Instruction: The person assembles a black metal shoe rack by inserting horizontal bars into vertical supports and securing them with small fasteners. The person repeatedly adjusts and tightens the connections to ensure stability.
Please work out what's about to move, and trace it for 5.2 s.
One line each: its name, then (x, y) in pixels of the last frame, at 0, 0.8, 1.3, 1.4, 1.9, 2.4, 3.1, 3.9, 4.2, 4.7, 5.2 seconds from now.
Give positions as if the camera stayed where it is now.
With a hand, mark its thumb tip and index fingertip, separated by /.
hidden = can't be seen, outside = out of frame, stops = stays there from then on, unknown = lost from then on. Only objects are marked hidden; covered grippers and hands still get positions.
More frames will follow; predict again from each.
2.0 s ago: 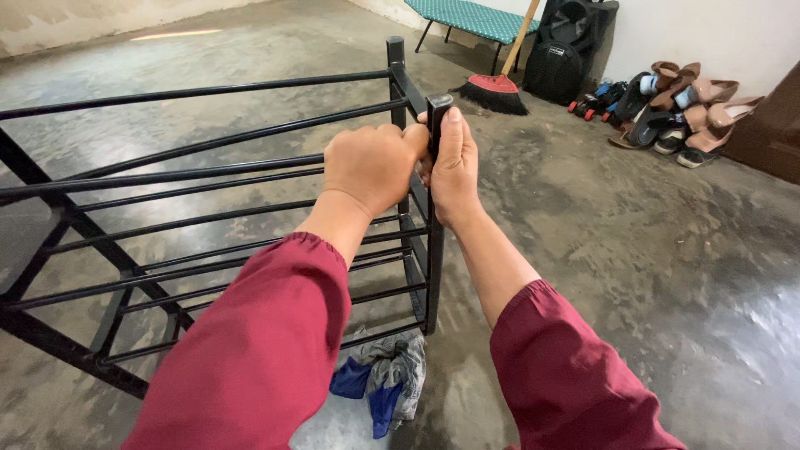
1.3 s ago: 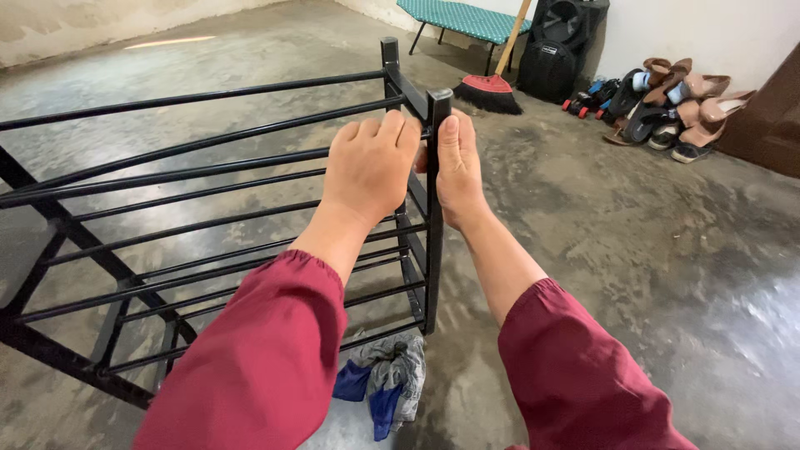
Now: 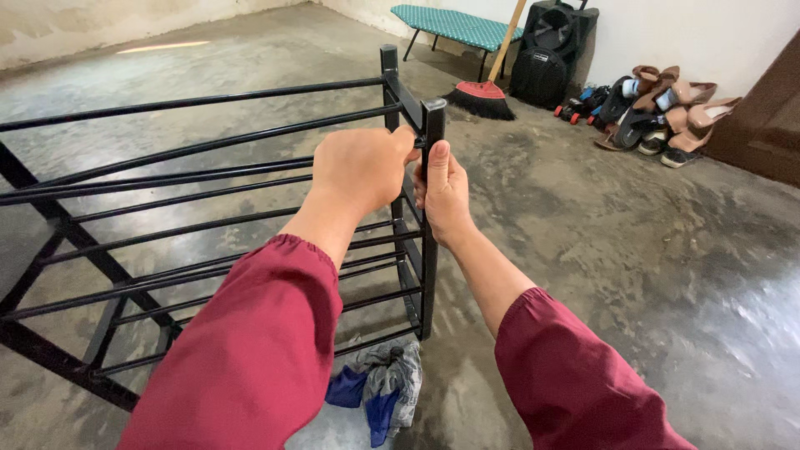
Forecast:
black metal shoe rack: (231, 222) (218, 235) (214, 234) (215, 238) (241, 232) (254, 237) (245, 247) (227, 233) (253, 223) (260, 227) (296, 237)
black metal rod: (206, 172) (177, 182) (162, 182) (166, 181) (187, 167) (187, 167) (187, 167) (187, 167) (187, 167) (187, 167) (284, 178)
left hand: (407, 153)/(396, 153) (329, 170)/(335, 136) (272, 195)/(274, 140) (269, 191)/(277, 136) (243, 223)/(243, 165) (76, 267)/outside outside (13, 250)/(41, 279) (62, 245)/(83, 284) (89, 257)/(105, 291) (110, 260)/(119, 296)
right hand: (443, 145)/(413, 162) (453, 139)/(430, 164) (421, 148)/(461, 138) (383, 172)/(416, 142) (328, 238)/(349, 242) (332, 239)/(351, 237) (338, 252)/(365, 242) (326, 246)/(333, 209) (286, 250)/(293, 207) (168, 249)/(147, 201) (157, 226)/(160, 217)

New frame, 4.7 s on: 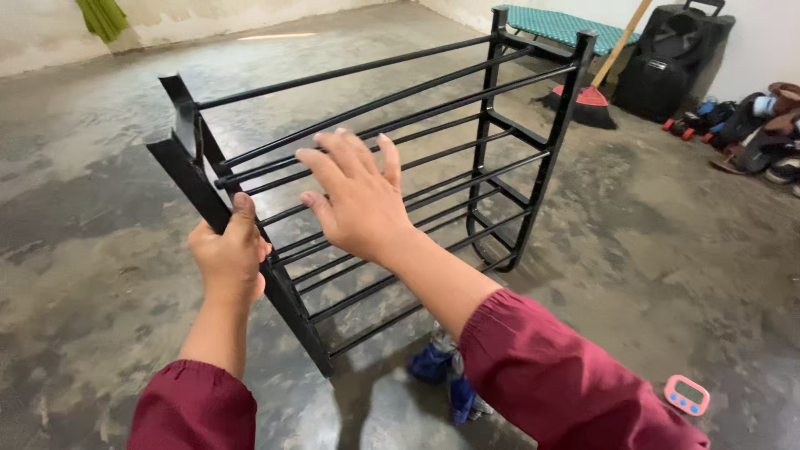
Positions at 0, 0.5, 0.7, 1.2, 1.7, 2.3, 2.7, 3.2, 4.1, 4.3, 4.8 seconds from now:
black metal shoe rack: (375, 194) (409, 206) (411, 204) (413, 204) (416, 205) (417, 206) (415, 206) (415, 206) (417, 203) (419, 204) (424, 203)
black metal rod: (400, 122) (444, 140) (447, 135) (450, 130) (452, 127) (455, 128) (457, 129) (456, 126) (463, 125) (465, 126) (471, 127)
left hand: (246, 194)/(250, 225) (260, 199)/(260, 231) (270, 199)/(270, 228) (280, 197)/(277, 221) (286, 195)/(284, 219) (267, 189)/(225, 136) (266, 194)/(235, 141) (264, 194)/(233, 140) (272, 193)/(243, 132) (272, 195)/(243, 131) (273, 193)/(251, 137)
right hand: (308, 197)/(303, 153) (304, 175)/(307, 168) (307, 169)/(312, 164) (318, 159)/(319, 157) (323, 158)/(323, 157) (325, 155)/(322, 154) (325, 160)/(323, 157) (310, 171)/(288, 143) (300, 172)/(216, 117) (299, 171)/(221, 119) (292, 179)/(266, 164)

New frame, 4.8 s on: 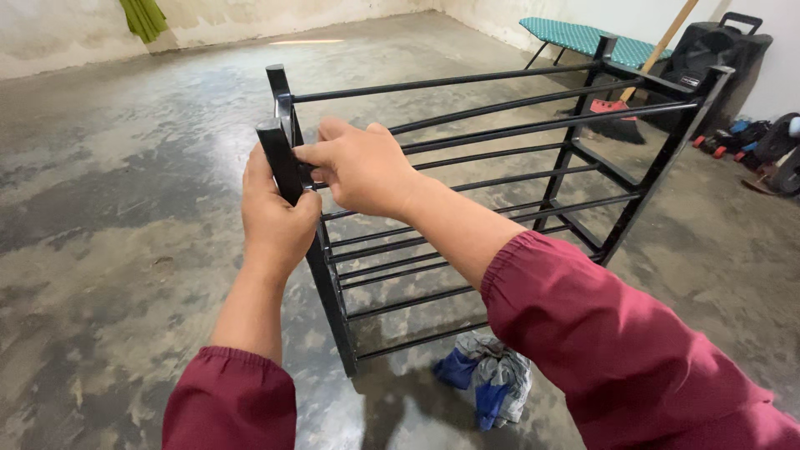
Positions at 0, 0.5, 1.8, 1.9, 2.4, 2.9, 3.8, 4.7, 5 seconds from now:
black metal rod: (500, 132) (500, 129) (501, 141) (507, 142) (500, 140) (506, 149) (499, 138) stops
left hand: (304, 190)/(287, 135) (308, 193)/(286, 135) (223, 146)/(312, 174) (232, 139)/(305, 183) (250, 145)/(306, 191) (250, 151)/(305, 185) (260, 146)/(311, 180) stops
right hand: (322, 178)/(298, 162) (317, 164)/(295, 147) (317, 148)/(359, 187) (314, 147)/(347, 178) (317, 146)/(356, 181) (319, 145)/(354, 183) (319, 169)/(336, 180) (314, 170)/(326, 183) (304, 168)/(318, 187)

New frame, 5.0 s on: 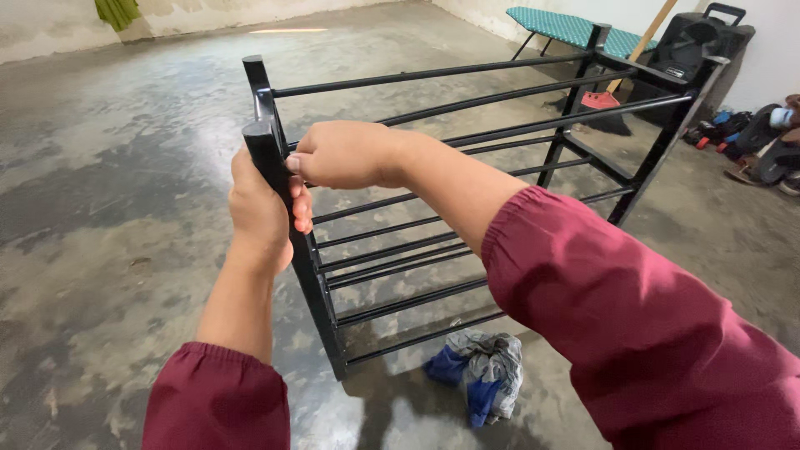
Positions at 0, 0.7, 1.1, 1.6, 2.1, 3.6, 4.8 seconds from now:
black metal shoe rack: (438, 206) (442, 211) (435, 207) (436, 207) (437, 210) (440, 200) (375, 216)
black metal rod: (488, 135) (489, 142) (484, 134) (483, 140) (485, 146) (513, 58) (513, 58)
left hand: (245, 142)/(292, 173) (249, 144)/(296, 176) (252, 135)/(297, 167) (254, 147)/(292, 178) (249, 142)/(290, 175) (279, 170)/(307, 179) (290, 203)/(260, 177)
right hand: (289, 163)/(304, 182) (293, 163)/(312, 179) (300, 155)/(316, 172) (294, 163)/(310, 181) (293, 164)/(312, 182) (217, 146)/(285, 115) (371, 163)/(376, 153)

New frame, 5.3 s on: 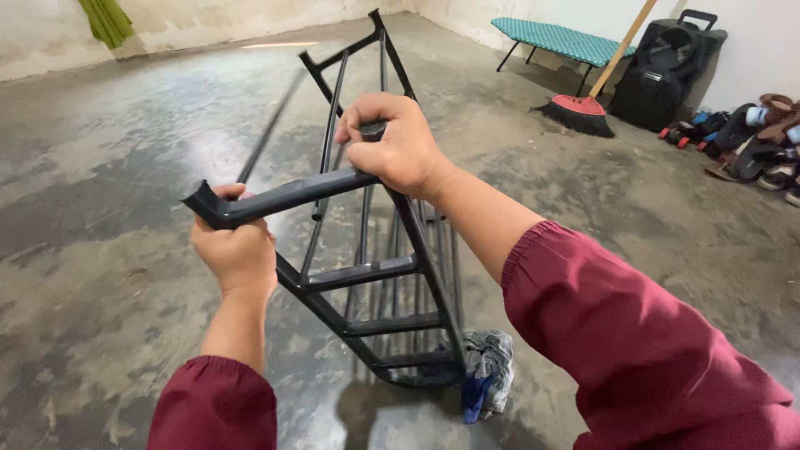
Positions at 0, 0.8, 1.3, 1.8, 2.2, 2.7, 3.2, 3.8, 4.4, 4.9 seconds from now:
black metal shoe rack: (356, 225) (379, 186) (401, 180) (418, 176) (394, 172) (359, 168) (356, 187) (355, 203) (339, 212) (325, 223)
black metal rod: (331, 129) (331, 129) (331, 129) (331, 129) (331, 129) (331, 129) (331, 129) (331, 129) (331, 129) (317, 152)
left hand: (255, 197)/(244, 191) (357, 194)/(330, 163) (397, 166)/(377, 145) (431, 188)/(392, 147) (386, 235)/(380, 206) (375, 255)/(362, 206) (391, 235)/(394, 213) (401, 249)/(393, 243) (415, 266)/(413, 247) (477, 166)/(474, 154)
right hand: (358, 148)/(363, 145) (455, 95)/(510, 83) (390, 265)/(424, 202) (398, 240)/(411, 225) (424, 228)/(431, 219) (489, 225)/(499, 219) (502, 227)/(507, 231) (528, 200)/(533, 209) (527, 184)/(534, 203) (519, 211)/(526, 223)

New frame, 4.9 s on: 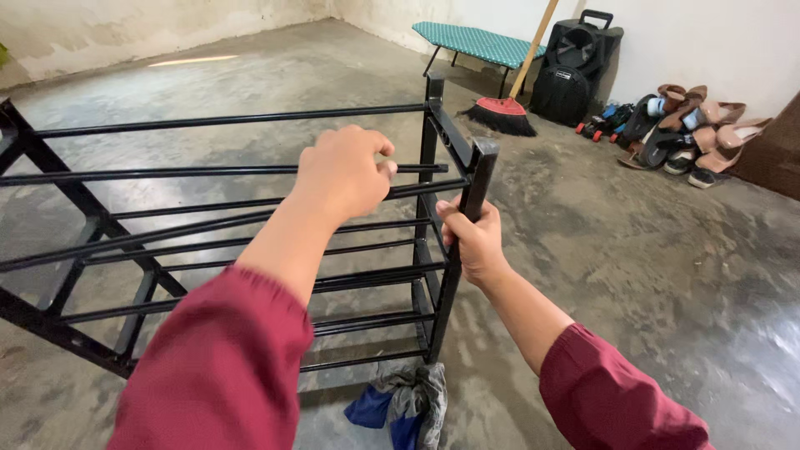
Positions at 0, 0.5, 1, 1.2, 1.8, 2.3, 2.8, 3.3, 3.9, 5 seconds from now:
black metal rod: (219, 171) (248, 165) (245, 180) (249, 174) (246, 163) (243, 161) (245, 168) stops
left hand: (391, 168)/(387, 156) (387, 169)/(391, 166) (401, 182)/(409, 174) (404, 176)/(406, 172) (387, 157)/(387, 155) (388, 155)/(389, 154) (438, 156)/(441, 136) (425, 156)/(449, 140) (422, 153)/(441, 125) (421, 137)/(410, 168)
right hand: (441, 206)/(449, 217) (458, 205)/(453, 208) (455, 140)/(454, 158) (449, 150)/(458, 167) (441, 137)/(443, 155) (447, 134)/(446, 147) (457, 130)/(452, 147) (453, 136)/(444, 151) (452, 135)/(446, 148) (448, 137)/(442, 153)

